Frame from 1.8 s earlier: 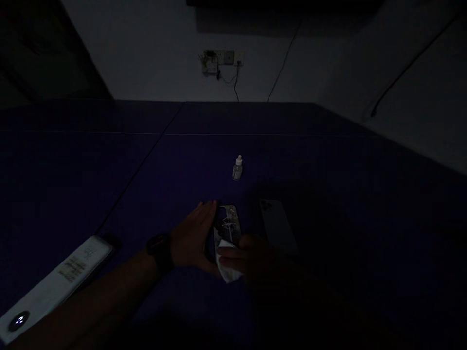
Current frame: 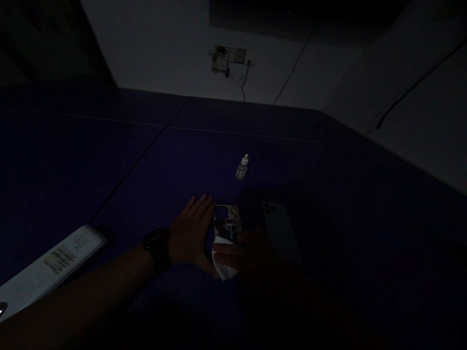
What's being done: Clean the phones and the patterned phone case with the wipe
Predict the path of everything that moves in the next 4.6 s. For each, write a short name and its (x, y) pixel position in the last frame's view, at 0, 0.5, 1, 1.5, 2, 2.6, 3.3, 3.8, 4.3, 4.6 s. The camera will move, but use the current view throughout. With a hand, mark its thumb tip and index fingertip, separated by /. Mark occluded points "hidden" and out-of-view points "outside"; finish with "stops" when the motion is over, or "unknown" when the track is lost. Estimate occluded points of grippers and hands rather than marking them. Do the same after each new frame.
white wipe: (224, 259) (236, 261) (250, 262) (248, 264) (239, 258) (245, 266) (245, 265) (234, 264) (243, 257) (235, 270)
right hand: (234, 263)/(217, 261) (235, 269)/(223, 264) (250, 264)/(239, 261) (248, 251)/(245, 256) (250, 263)/(235, 257) (248, 266)/(235, 262) (251, 265)/(238, 260) (246, 266)/(232, 265) (245, 263)/(228, 259) (244, 267)/(225, 260)

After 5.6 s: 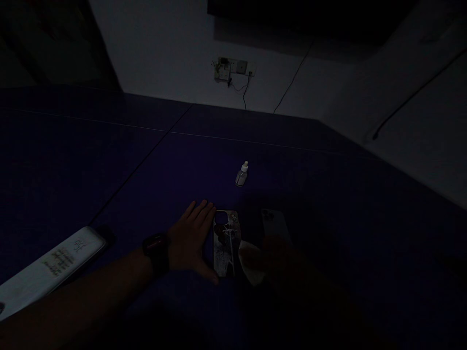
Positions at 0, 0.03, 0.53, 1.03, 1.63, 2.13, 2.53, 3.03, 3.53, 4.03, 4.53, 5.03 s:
white wipe: (250, 263) (250, 266) (246, 241) (232, 215) (238, 226) (233, 214) (231, 222) (234, 226) (239, 239) (240, 226) (220, 240) (222, 249)
right hand: (248, 272)/(231, 259) (249, 272)/(232, 259) (255, 251)/(234, 238) (239, 224)/(227, 216) (244, 230)/(228, 223) (245, 224)/(230, 215) (244, 228)/(226, 219) (247, 236)/(227, 226) (246, 242)/(229, 236) (250, 232)/(234, 224) (232, 250)/(213, 241) (229, 253)/(212, 251)

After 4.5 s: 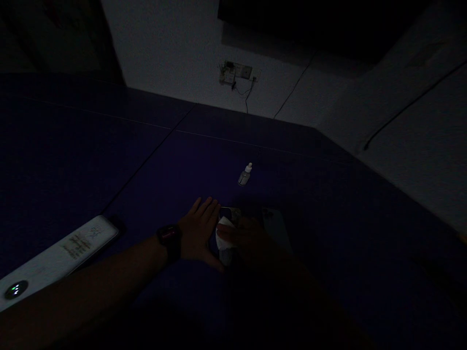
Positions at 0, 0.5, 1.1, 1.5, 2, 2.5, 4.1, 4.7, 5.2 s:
white wipe: (224, 234) (226, 243) (248, 228) (245, 232) (222, 243) (234, 237) (250, 236) (248, 243) (245, 249)
right hand: (235, 244)/(217, 235) (232, 247)/(216, 244) (259, 233)/(244, 231) (257, 238)/(239, 232) (233, 253)/(215, 245) (242, 241)/(224, 238) (259, 240)/(242, 239) unknown

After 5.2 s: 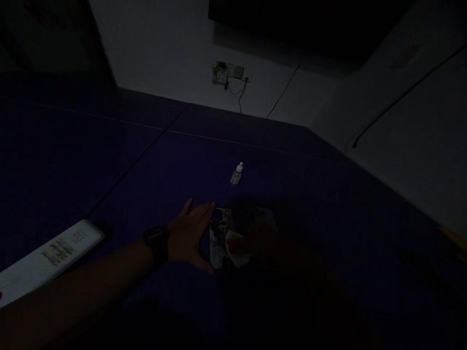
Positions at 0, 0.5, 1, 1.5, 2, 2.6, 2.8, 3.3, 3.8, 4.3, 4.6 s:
white wipe: (236, 249) (225, 253) (240, 248) (241, 246) (242, 219) (239, 222) (239, 241) (240, 224) (240, 222) (242, 223) (239, 219)
patterned phone case: (221, 237) (221, 237) (219, 242) (214, 244) (217, 226) (217, 226) (216, 226) (217, 224) (217, 225) (221, 226) (221, 224)
left hand: (213, 275)/(219, 205) (214, 273)/(219, 205) (218, 263)/(214, 201) (208, 261)/(220, 213) (211, 248)/(209, 209) (208, 245)/(205, 212) (208, 245)/(206, 212) (208, 245)/(205, 212) (209, 244)/(205, 213) (212, 242)/(208, 211) (216, 244)/(208, 213)
right hand: (243, 250)/(230, 247) (233, 257)/(216, 254) (256, 258)/(235, 253) (250, 259)/(233, 251) (253, 229)/(237, 219) (245, 236)/(232, 226) (242, 242)/(232, 233) (247, 233)/(234, 226) (248, 232)/(233, 224) (253, 234)/(235, 225) (247, 230)/(233, 222)

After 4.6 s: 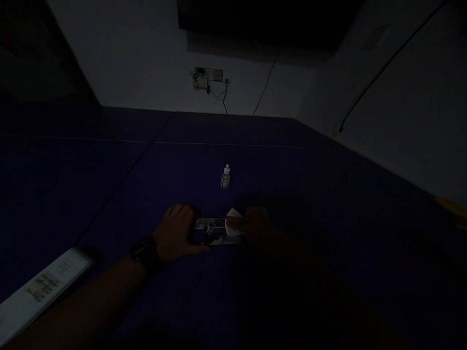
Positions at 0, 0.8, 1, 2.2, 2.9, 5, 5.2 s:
white wipe: (233, 223) (233, 226) (233, 225) (241, 223) (242, 221) (240, 220) (242, 235)
patterned phone case: (216, 230) (217, 231) (217, 230) (225, 226) stops
left hand: (211, 253)/(200, 222) (212, 251)/(201, 223) (213, 251)/(204, 221) (221, 248)/(212, 217) (207, 210)/(200, 212) (210, 246)/(209, 213) (211, 247)/(209, 213)
right hand: (242, 232)/(228, 226) (243, 232)/(226, 227) (244, 233)/(226, 229) (254, 234)/(232, 226) (253, 230)/(235, 224) (250, 229)/(234, 222) (247, 240)/(236, 237)

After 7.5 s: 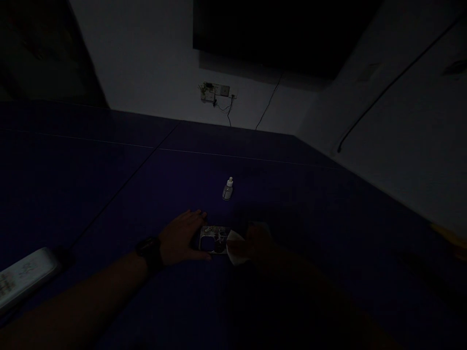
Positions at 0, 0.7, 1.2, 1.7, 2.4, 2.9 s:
white wipe: (236, 248) (233, 233) (228, 245) (228, 249) (223, 247) (219, 243)
right hand: (232, 246)/(229, 242) (238, 254)/(225, 241) (235, 253)/(221, 245) (232, 250)/(219, 244) (230, 254)/(214, 246) (226, 251)/(209, 243)

